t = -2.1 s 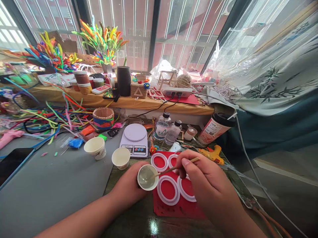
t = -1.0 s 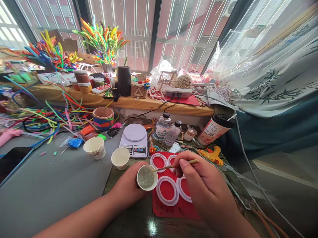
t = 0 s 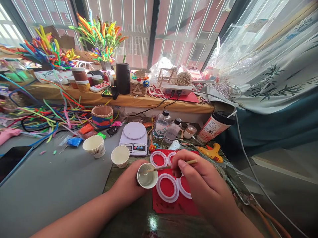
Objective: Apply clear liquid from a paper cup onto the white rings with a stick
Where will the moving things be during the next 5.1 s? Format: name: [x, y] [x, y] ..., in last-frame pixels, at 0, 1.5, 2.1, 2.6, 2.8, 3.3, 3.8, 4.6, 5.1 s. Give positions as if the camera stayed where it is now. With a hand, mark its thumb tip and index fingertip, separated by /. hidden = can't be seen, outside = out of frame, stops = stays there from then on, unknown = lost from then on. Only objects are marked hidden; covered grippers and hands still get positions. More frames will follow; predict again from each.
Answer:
thin wooden stick: [171, 167] hidden [175, 203] [173, 198] [172, 197] [171, 189] [175, 185] [177, 188] [175, 196]
left hand: [153, 184]/[154, 173] [148, 182]/[151, 168] [149, 184]/[151, 168] [148, 183]/[152, 170] [148, 181]/[152, 169] [149, 182]/[151, 168] [148, 183]/[152, 169] [148, 181]/[151, 167] [147, 179]/[151, 165]

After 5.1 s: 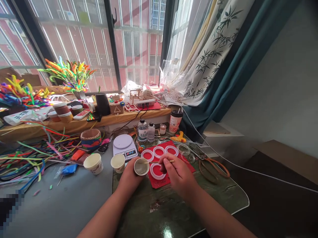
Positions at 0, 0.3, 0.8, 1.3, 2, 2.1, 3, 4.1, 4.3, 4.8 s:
thin wooden stick: [159, 163] [157, 167] [156, 161] [153, 156] [149, 146] [151, 146] [155, 153] [156, 155] [155, 155] [154, 151]
right hand: [163, 158]/[159, 165] [159, 163]/[157, 170] [158, 160]/[155, 167] [157, 149]/[155, 156] [147, 143]/[149, 150] [150, 142]/[152, 150] [158, 148]/[156, 157] stops

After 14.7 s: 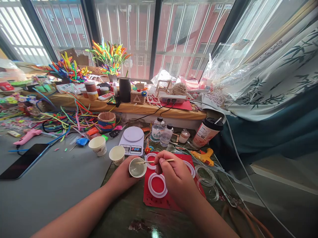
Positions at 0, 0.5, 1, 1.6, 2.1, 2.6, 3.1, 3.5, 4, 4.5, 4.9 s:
right hand: [160, 160]/[156, 168] [159, 161]/[155, 169] [160, 160]/[156, 168] [159, 162]/[155, 170] [159, 162]/[155, 170] [159, 161]/[155, 170] [160, 161]/[156, 170] [161, 160]/[158, 169] [161, 161]/[158, 171] [162, 158]/[161, 164] [170, 149]/[169, 152]

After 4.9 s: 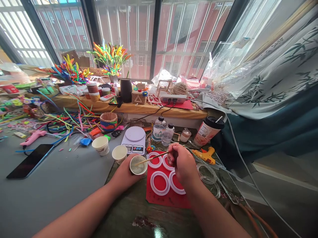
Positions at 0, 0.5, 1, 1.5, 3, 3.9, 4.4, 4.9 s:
thin wooden stick: [157, 156] [167, 150] [178, 149] [188, 149] [186, 150] [160, 161] [159, 162] [163, 158]
right hand: [172, 148]/[171, 151] [183, 144]/[183, 148] [195, 145]/[192, 150] [204, 145]/[202, 150] [202, 146]/[201, 151] [163, 157]/[161, 165] [163, 156]/[160, 163] [164, 156]/[162, 165]

